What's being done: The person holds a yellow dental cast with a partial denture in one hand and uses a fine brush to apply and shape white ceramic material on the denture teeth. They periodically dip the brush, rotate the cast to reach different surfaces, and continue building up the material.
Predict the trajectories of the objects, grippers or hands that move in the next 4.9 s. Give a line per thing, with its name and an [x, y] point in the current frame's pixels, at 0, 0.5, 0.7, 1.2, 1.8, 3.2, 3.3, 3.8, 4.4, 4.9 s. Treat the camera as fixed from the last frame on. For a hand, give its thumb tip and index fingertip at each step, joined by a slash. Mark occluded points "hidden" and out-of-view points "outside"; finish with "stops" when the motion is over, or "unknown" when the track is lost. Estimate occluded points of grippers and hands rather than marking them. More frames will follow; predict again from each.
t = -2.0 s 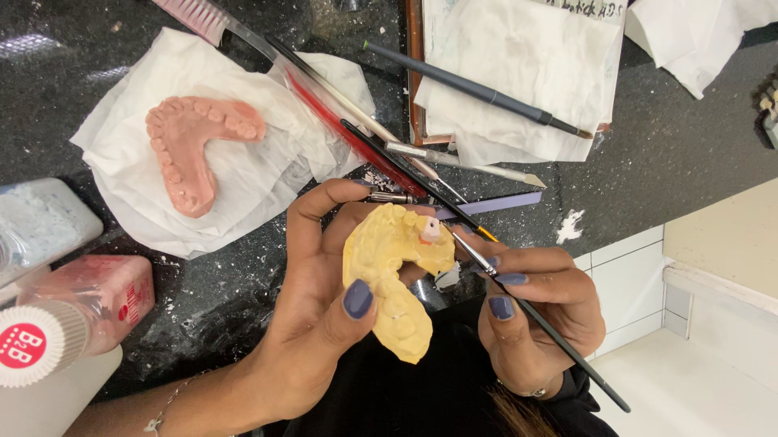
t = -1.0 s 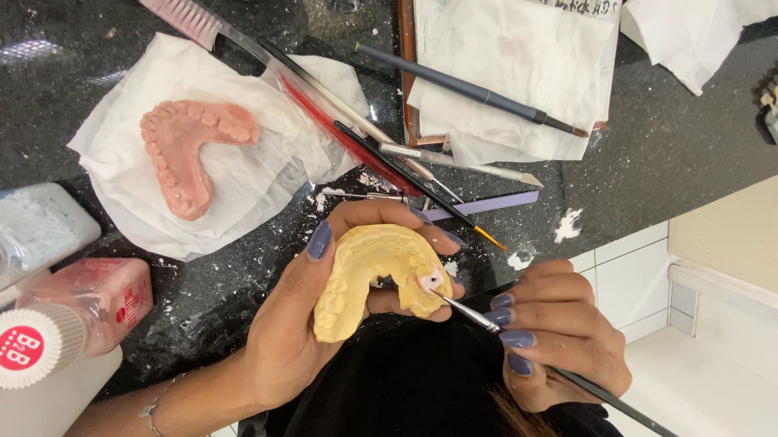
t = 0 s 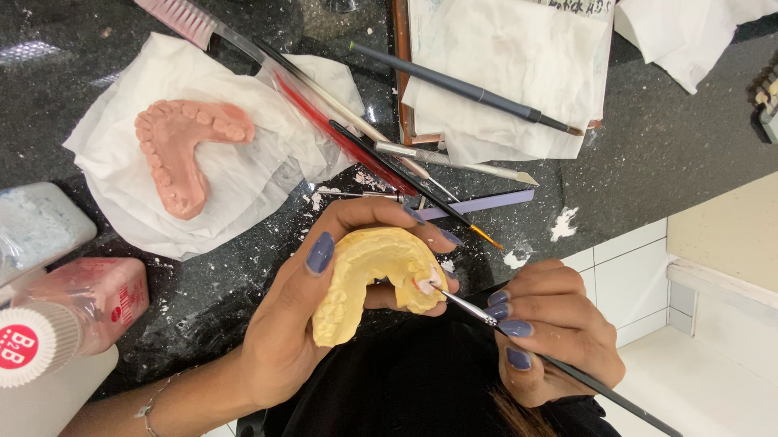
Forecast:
yellow dental cast: [371, 263] [371, 267] [370, 267] [373, 269] [376, 272] [400, 320] [401, 322] [401, 319] [401, 322] [397, 295]
fine black brush with silver ferrule: [557, 363] [551, 368] [550, 371] [547, 372] [548, 372] [567, 337] [568, 334] [528, 358] [525, 361] [559, 333]
left hand: [322, 233]/[403, 221] [321, 240]/[406, 223] [319, 243]/[404, 224] [325, 249]/[407, 225] [332, 254]/[407, 228] [424, 394]/[384, 255] [422, 393]/[381, 262] [424, 387]/[388, 271] [418, 383]/[382, 265] [420, 363]/[401, 220]
right hand: [521, 347]/[518, 328] [497, 341]/[506, 333] [496, 343]/[508, 337] [496, 345]/[508, 338] [497, 349]/[511, 342] [545, 337]/[555, 317] [547, 337]/[557, 319] [514, 354]/[529, 338] [508, 353]/[524, 341] [548, 334]/[558, 315]

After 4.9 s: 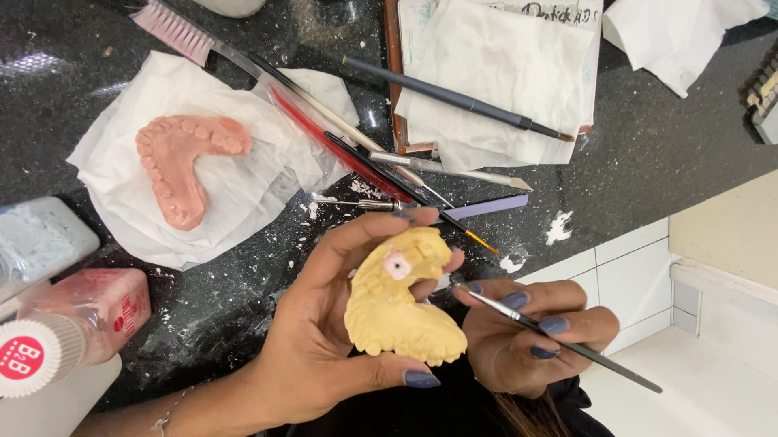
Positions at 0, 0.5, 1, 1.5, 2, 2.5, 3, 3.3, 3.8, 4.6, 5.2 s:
yellow dental cast: [393, 301] [394, 276] [393, 274] [391, 259] [390, 270] [369, 247] [354, 237] [387, 267] [422, 294] [427, 301] [440, 312]
fine black brush with silver ferrule: [556, 336] [565, 333] [547, 354] [533, 303] [588, 305] [517, 333] [497, 318] [564, 334] [522, 357] [502, 371] [559, 358]
left hand: [416, 369]/[396, 227] [421, 334]/[407, 207] [426, 330]/[406, 205] [387, 297]/[392, 199] [363, 294]/[370, 208] [352, 277]/[347, 155] [356, 297]/[318, 152] [392, 319]/[365, 202] [410, 353]/[384, 266] [408, 359]/[390, 270] [413, 347]/[427, 237]
right hand: [544, 338]/[555, 319] [514, 324]/[511, 306] [472, 332]/[476, 315] [508, 307]/[488, 296] [556, 302]/[548, 286] [438, 308]/[442, 298] [452, 319]/[447, 304] [563, 355]/[538, 327] [533, 371]/[511, 339] [490, 379]/[493, 369] [580, 394]/[558, 349]

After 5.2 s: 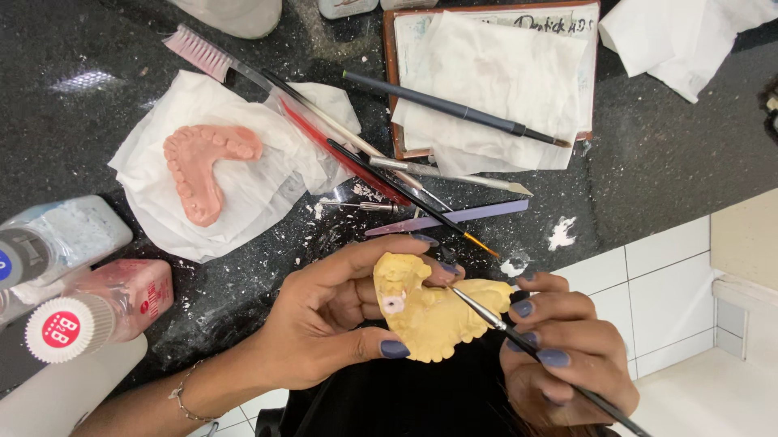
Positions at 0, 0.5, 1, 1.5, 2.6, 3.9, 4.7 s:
yellow dental cast: [432, 312] [440, 340] [441, 343] [441, 348] [428, 315] [399, 252] [404, 252]
fine black brush with silver ferrule: [553, 364] [590, 327] [571, 328] [566, 340] [623, 274] [483, 344] [482, 346]
left hand: [404, 344]/[422, 239] [397, 347]/[432, 248] [398, 346]/[438, 249] [400, 350]/[439, 253] [386, 337]/[424, 226] [381, 297]/[364, 227] [384, 297]/[367, 223]
right hand: [572, 401]/[554, 355] [612, 342]/[565, 318] [590, 337]/[542, 324] [579, 346]/[543, 332] [617, 265]/[622, 271] [466, 345]/[471, 318] [458, 343]/[468, 321]

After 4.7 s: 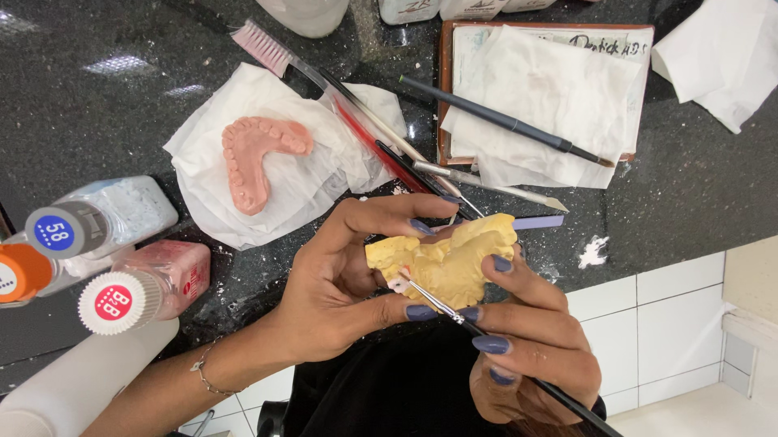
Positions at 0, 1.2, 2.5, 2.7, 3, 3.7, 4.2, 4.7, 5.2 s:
yellow dental cast: [444, 265] [436, 271] [460, 297] [461, 322] [458, 342] [455, 350] [427, 340] [425, 345] [441, 339]
fine black brush with silver ferrule: [517, 367] [514, 374] [613, 348] [627, 290] [629, 346] [633, 354] [593, 162] [441, 199] [441, 199]
thick blue-grey brush: [504, 121] [504, 121] [504, 121] [504, 121] [504, 121] [504, 121] [504, 121] [497, 140] [629, 125]
left hand: [421, 308]/[412, 233] [416, 310]/[407, 242] [425, 329]/[444, 224] [422, 335]/[449, 229] [413, 337]/[452, 259] [411, 337]/[449, 262] [401, 305]/[460, 259] [404, 305]/[467, 280] [405, 327]/[468, 274]
right hand: [493, 361]/[503, 340] [480, 364]/[505, 350] [612, 350]/[590, 311] [630, 303]/[593, 280] [613, 345]/[593, 301] [600, 358]/[574, 314] [560, 180]/[587, 194] [544, 147]/[554, 121] [602, 173]/[635, 127]

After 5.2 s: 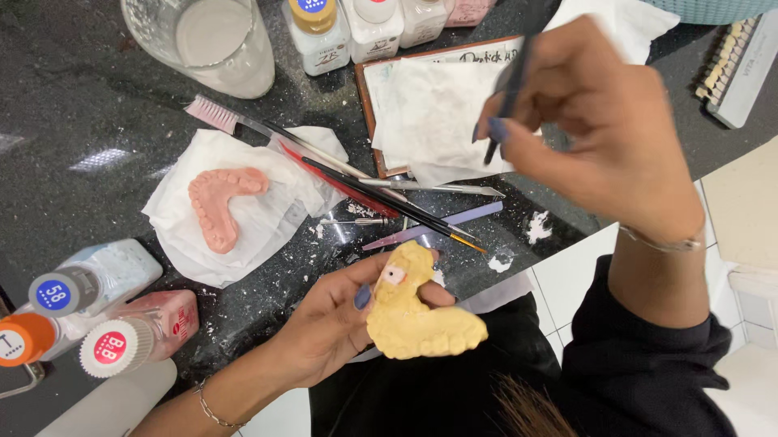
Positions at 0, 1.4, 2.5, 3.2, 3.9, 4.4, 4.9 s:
yellow dental cast: [410, 312] [420, 294] [437, 325] [425, 314] [410, 293] stops
thick blue-grey brush: [508, 97] [542, 360] hidden [565, 190] [611, 252] [558, 344] [546, 354]
left hand: [368, 301]/[428, 256] [395, 332]/[408, 274] [414, 350]/[435, 276] [397, 337]/[415, 265] [387, 329]/[379, 272] [396, 336]/[387, 291] [398, 335]/[386, 289]
right hand: [500, 139]/[511, 97] [502, 358]/[482, 333] [457, 53]/[452, 52] [551, 167]/[543, 151] [554, 217]/[544, 207] [486, 336]/[471, 326] [474, 347]/[460, 337]

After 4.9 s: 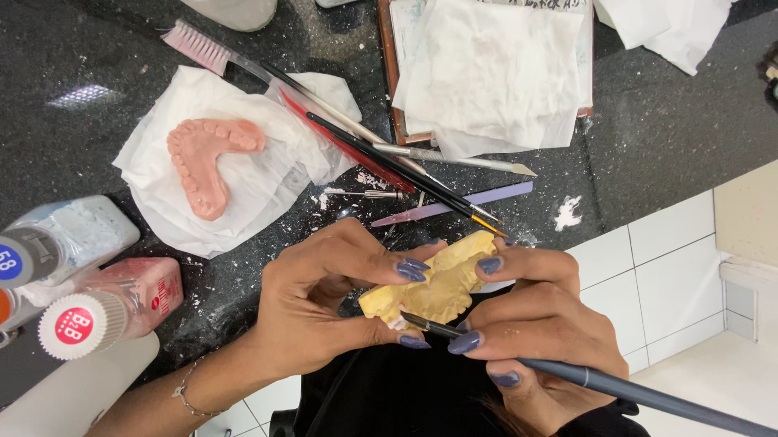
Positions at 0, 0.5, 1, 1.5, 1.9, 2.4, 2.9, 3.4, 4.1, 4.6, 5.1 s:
yellow dental cast: [430, 286] [429, 286] [428, 287] [428, 287] [430, 285] [428, 283] [442, 328] [424, 347] stops
thick blue-grey brush: [583, 376] [585, 375] [585, 373] [584, 372] [583, 374] [582, 370] [633, 326] [609, 359] stops
left hand: [407, 330]/[398, 280] [405, 328]/[397, 279] [403, 331]/[397, 281] [405, 332]/[396, 283] [405, 327]/[400, 279] [401, 325]/[400, 279] [405, 320]/[437, 240] [395, 307]/[441, 260] [397, 313]/[441, 264] stops
right hand: [499, 360]/[479, 342] [498, 361]/[477, 343] [499, 359]/[478, 342] [500, 359]/[478, 344] [499, 360]/[480, 344] [494, 357]/[477, 338] [606, 336]/[583, 294] [578, 364]/[530, 331] [584, 363]/[533, 330] [581, 360]/[529, 331] [578, 359]/[532, 332]

